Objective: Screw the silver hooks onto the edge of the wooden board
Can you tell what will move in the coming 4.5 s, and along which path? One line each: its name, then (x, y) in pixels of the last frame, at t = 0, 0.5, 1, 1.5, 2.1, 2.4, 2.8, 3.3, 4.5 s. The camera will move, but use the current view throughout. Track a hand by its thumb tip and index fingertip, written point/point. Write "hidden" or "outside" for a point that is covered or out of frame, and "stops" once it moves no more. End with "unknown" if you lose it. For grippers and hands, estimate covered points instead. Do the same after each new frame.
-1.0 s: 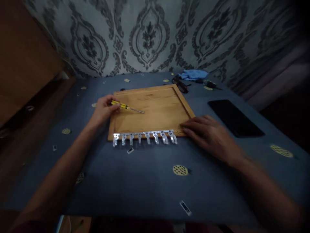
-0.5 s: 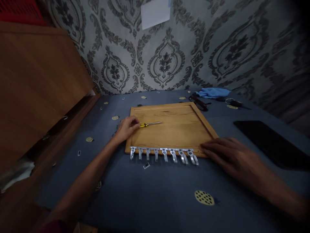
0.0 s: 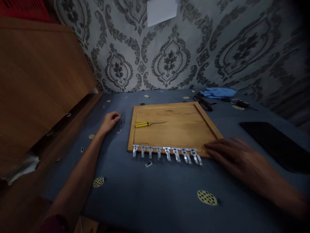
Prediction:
silver metal hook: (121, 122) (120, 121) (119, 117) (127, 117) (156, 127) (196, 144) (211, 152) (207, 158) (215, 158)
left hand: (122, 117)/(120, 113) (123, 118)/(122, 116) (120, 114)/(118, 116) (128, 115)/(125, 116) (155, 122)/(151, 122) (194, 140)/(189, 141) (213, 149)/(203, 149) (208, 151)/(205, 148) (202, 171)/(200, 153)
right hand: (211, 150)/(205, 147) (210, 151)/(204, 147) (210, 150)/(204, 147) (212, 149)/(206, 147) (218, 146)/(210, 145) (215, 156)/(202, 147) (225, 164)/(210, 167) (212, 172)/(214, 173) (216, 164)/(216, 171)

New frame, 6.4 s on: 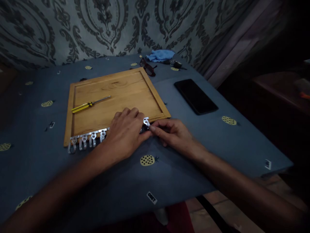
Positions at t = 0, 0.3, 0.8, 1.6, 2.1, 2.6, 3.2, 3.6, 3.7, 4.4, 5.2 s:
left hand: (149, 130)/(141, 124) (149, 131)/(142, 124) (148, 131)/(142, 123) (150, 130)/(143, 123) (149, 130)/(144, 123) (149, 129)/(144, 124) (149, 129)/(143, 123) (149, 129)/(145, 123) (149, 129)/(145, 123) (141, 134)/(134, 123) (144, 138)/(139, 124)
right hand: (146, 128)/(151, 136) (156, 124)/(153, 127) (156, 129)/(146, 125) (155, 129)/(148, 126) (157, 130)/(146, 126) stops

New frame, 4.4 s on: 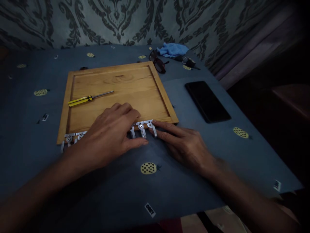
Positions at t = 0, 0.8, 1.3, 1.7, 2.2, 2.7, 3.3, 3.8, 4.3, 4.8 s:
left hand: (144, 138)/(137, 125) (147, 143)/(142, 126) (147, 142)/(142, 126) (140, 135)/(134, 118) (137, 139)/(133, 126) (144, 141)/(141, 128) (143, 140)/(141, 127) (144, 138)/(140, 127) (144, 139)/(141, 126) (145, 139)/(142, 126)
right hand: (164, 135)/(150, 131) (163, 135)/(150, 131) (163, 135)/(150, 131) (164, 135)/(149, 131) (155, 138)/(149, 133) (155, 137)/(148, 132) (157, 135)/(147, 130) (157, 135)/(147, 131) (156, 135)/(148, 133) (155, 137)/(150, 135)

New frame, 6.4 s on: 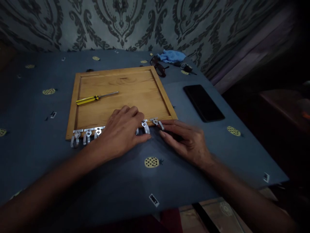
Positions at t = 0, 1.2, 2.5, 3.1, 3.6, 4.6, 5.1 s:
yellow-handled screwdriver: (96, 98) (96, 98) (96, 98) (96, 98) (100, 100) (170, 94) (165, 97)
silver metal hook: (157, 123) (155, 120) hidden (115, 99) (41, 114) stops
right hand: (161, 132)/(156, 130) (151, 130)/(143, 123) (160, 124)/(150, 121) (107, 92)/(101, 95) (83, 98)/(82, 97) (168, 86)/(172, 90) (161, 92)/(166, 95)

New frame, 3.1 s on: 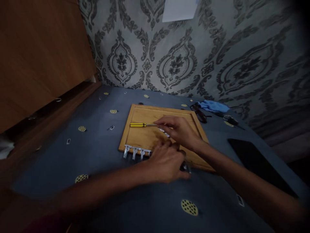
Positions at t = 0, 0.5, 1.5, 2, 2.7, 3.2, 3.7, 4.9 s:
yellow-handled screwdriver: (144, 125) (144, 126) (220, 146) (214, 147) (210, 152) (210, 151) (213, 148) (211, 150)
silver metal hook: (164, 132) (107, 124) stops
left hand: (192, 178)/(180, 160) (192, 177)/(182, 159) (187, 174)/(180, 160) stops
right hand: (158, 125)/(153, 126) (136, 122)/(134, 121) (224, 142)/(224, 145) (216, 145)/(217, 147) (207, 155)/(215, 156) (207, 153)/(211, 152) (208, 149)/(212, 147) (197, 150)/(204, 153)

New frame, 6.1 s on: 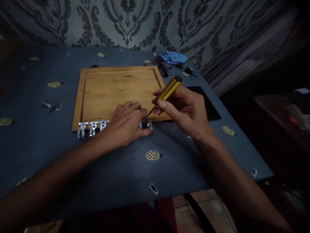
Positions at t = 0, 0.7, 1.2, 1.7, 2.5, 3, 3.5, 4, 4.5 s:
yellow-handled screwdriver: (163, 98) (165, 98) (168, 96) (167, 97) (167, 98) (166, 100) (165, 98) (165, 99) (176, 95)
right hand: (153, 105)/(154, 100) (151, 104)/(159, 104) (156, 100)/(163, 102) (154, 102)/(163, 103) (156, 102)/(159, 102) (152, 104)/(159, 104) (151, 108)/(153, 104) (147, 107)/(157, 108) (160, 96)/(165, 100)

